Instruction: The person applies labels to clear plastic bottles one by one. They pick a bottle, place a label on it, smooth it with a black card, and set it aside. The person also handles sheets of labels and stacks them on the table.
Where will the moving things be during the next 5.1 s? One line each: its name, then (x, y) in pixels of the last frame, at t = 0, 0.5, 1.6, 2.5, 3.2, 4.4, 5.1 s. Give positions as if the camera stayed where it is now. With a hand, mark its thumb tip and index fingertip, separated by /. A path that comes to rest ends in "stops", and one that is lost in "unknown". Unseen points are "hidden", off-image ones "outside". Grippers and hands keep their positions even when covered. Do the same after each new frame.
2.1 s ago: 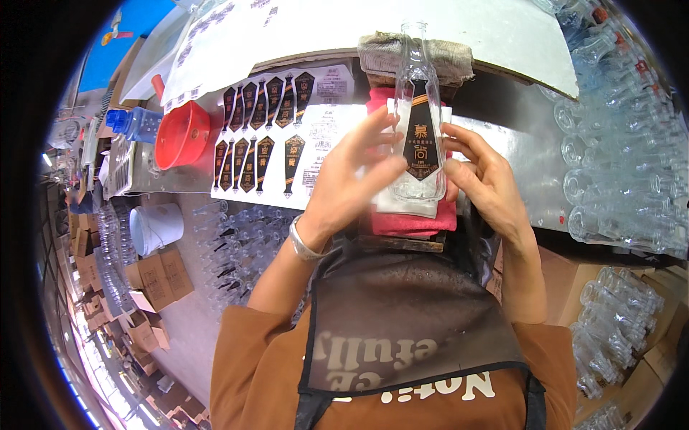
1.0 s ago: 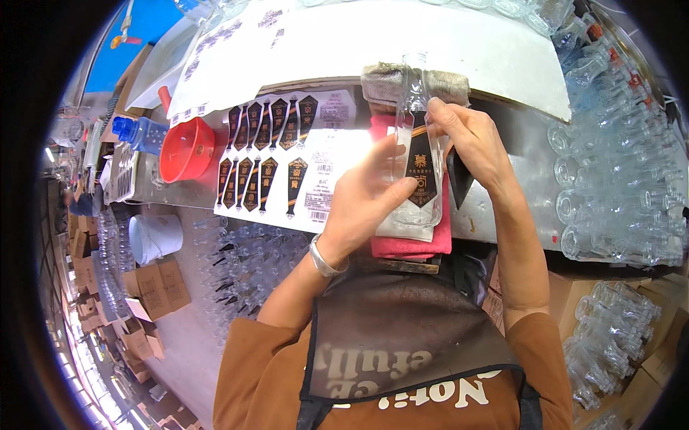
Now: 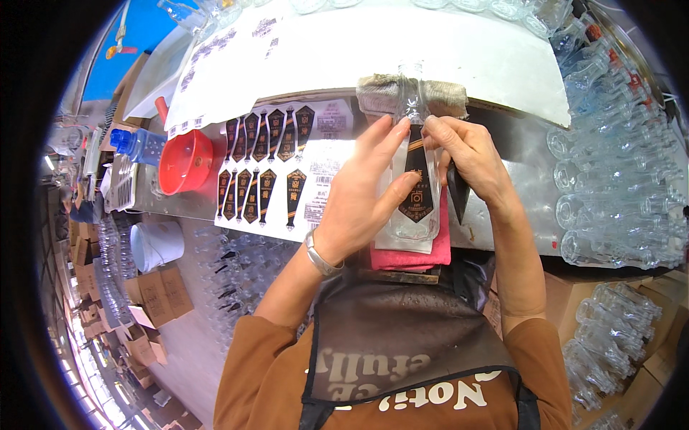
black smoothing card: (458, 193) (465, 187) (447, 93) (478, 135) (440, 100) (464, 158) (446, 99)
left hand: (412, 177)/(403, 122) (414, 178)/(408, 124) (419, 179)/(380, 109) (424, 172)/(418, 115) (423, 184)/(376, 110) (405, 241)/(378, 158) (413, 239)/(384, 163)
right hand: (429, 120)/(424, 142) (468, 116)/(443, 135) (449, 92)/(441, 68) (485, 126)/(484, 102) (442, 100)/(433, 76) (469, 171)/(449, 153) (445, 116)/(439, 93)

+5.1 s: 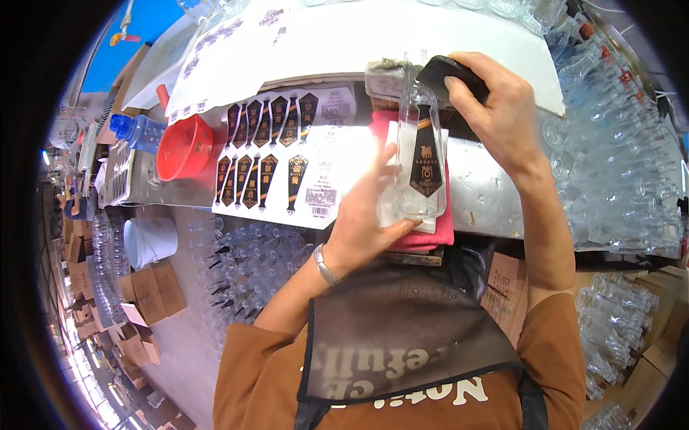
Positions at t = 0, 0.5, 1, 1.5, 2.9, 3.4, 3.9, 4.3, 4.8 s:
black smoothing card: (450, 78) (429, 201) (454, 160) (431, 90) (471, 127) (464, 127) (465, 169) (464, 208) (459, 260)
left hand: (415, 219)/(389, 142) (366, 164)/(342, 116) (407, 227)/(376, 138) (415, 224)/(388, 146) (432, 150)/(421, 93) (423, 166)/(405, 105) (407, 225)/(371, 144) (407, 221)/(372, 145) (415, 211)/(387, 143)
right hand: (448, 96)/(442, 77) (440, 187)/(426, 172) (458, 163)/(445, 136) (440, 73)/(431, 50) (482, 119)/(480, 103) (468, 117)/(471, 100) (432, 135)/(425, 123) (441, 149)/(429, 134) (461, 242)/(446, 228)

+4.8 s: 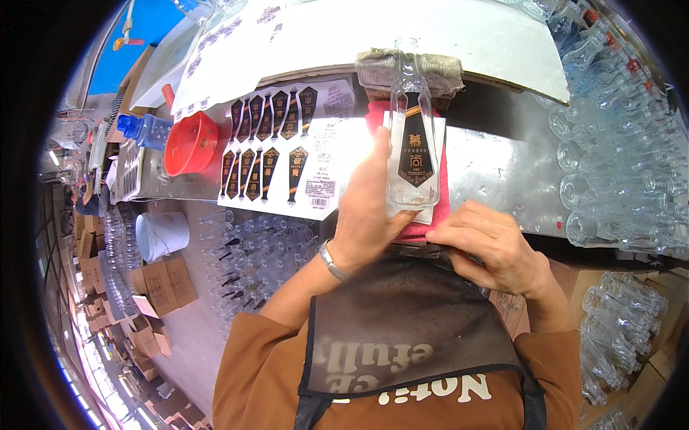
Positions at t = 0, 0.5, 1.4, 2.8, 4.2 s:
clear bottle with black tie-shaped label: (412, 133) (416, 121) (428, 130) (417, 119) (416, 122)
black smoothing card: (458, 253) hidden hidden hidden (458, 196)
clear barcode label: hidden hidden (234, 71) (414, 134) (417, 134)
left hand: (415, 201)/(383, 130) (413, 199)/(388, 136) (263, 77)/(244, 65) (414, 172)/(426, 128) unknown
right hand: (461, 234)/(444, 218) (448, 186)/(447, 162) (487, 173)/(489, 155) (426, 201)/(444, 147) (428, 142)/(432, 117)

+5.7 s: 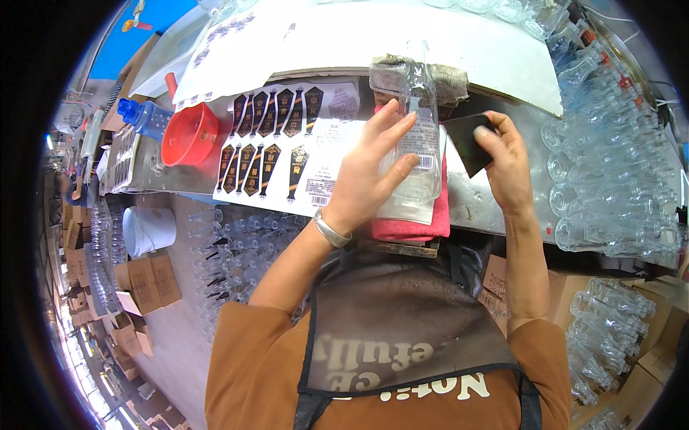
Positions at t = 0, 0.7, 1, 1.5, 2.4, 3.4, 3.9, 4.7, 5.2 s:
clear bottle with black tie-shaped label: (419, 127) (417, 133) (413, 121) (412, 126) (416, 114) (178, 319) (265, 319) hidden hidden
black smoothing card: (470, 142) (401, 97) (390, 161) (412, 164) (378, 171) (486, 154) hidden hidden hidden
left hand: (415, 160)/(413, 116) (426, 203)/(365, 121) (425, 200)/(351, 126) (400, 203)/(354, 131) (333, 99)/(312, 58) (151, 339)/(134, 335) (250, 325)/(243, 327) (266, 309)/(261, 312) (166, 257)/(164, 261)
right hand: (480, 127)/(473, 117) (423, 104)/(422, 95) (412, 138)/(400, 128) (440, 155)/(431, 139) (399, 156)/(392, 148) (504, 93)/(504, 78) (360, 39)/(361, 31) (320, 75)/(323, 69) (230, 191)/(219, 192)

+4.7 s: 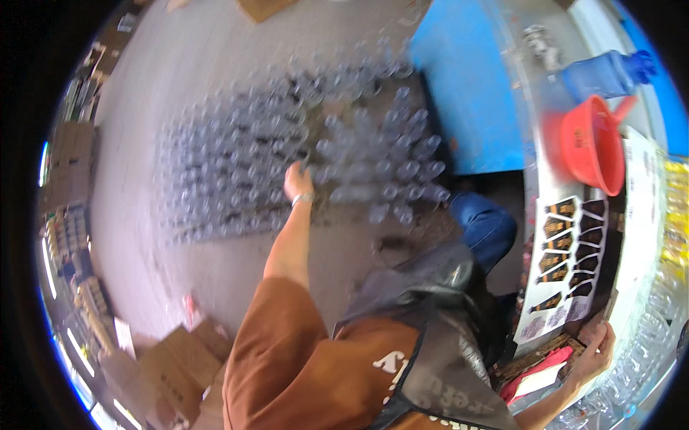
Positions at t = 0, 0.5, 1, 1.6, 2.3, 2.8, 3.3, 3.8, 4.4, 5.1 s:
left hand: (307, 170)/(299, 163) (372, 26)/(358, 18) outside outside outside outside outside outside outside outside
right hand: (603, 328)/(605, 322) (559, 266)/(565, 259) (511, 195)/(513, 185) (516, 193)/(515, 182) (515, 192)/(511, 181) (513, 193)/(511, 183) (514, 194)/(511, 182) (514, 193)/(511, 181) (514, 185)/(511, 178) (516, 176)/(509, 173)

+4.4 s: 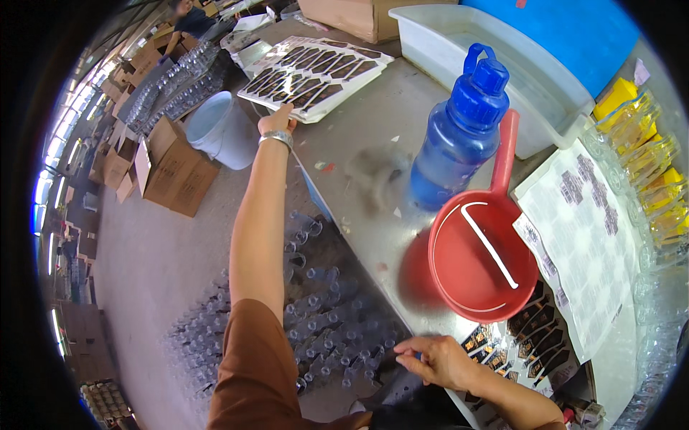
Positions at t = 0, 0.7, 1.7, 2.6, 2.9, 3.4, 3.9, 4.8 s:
full sheet of black tie-shaped labels: (314, 76) (312, 95) (312, 92) (314, 93) (313, 94) (312, 95) (316, 91) (308, 82)
stack of white barcode label sheets: (321, 99) (319, 137) (333, 158) stops
left hand: (289, 102)/(284, 108) (284, 143)/(289, 146) (270, 106)/(276, 129) (266, 109)/(272, 137) (265, 113)/(273, 137) (265, 125)/(276, 143) (270, 106)/(271, 120) (284, 102)/(283, 100)

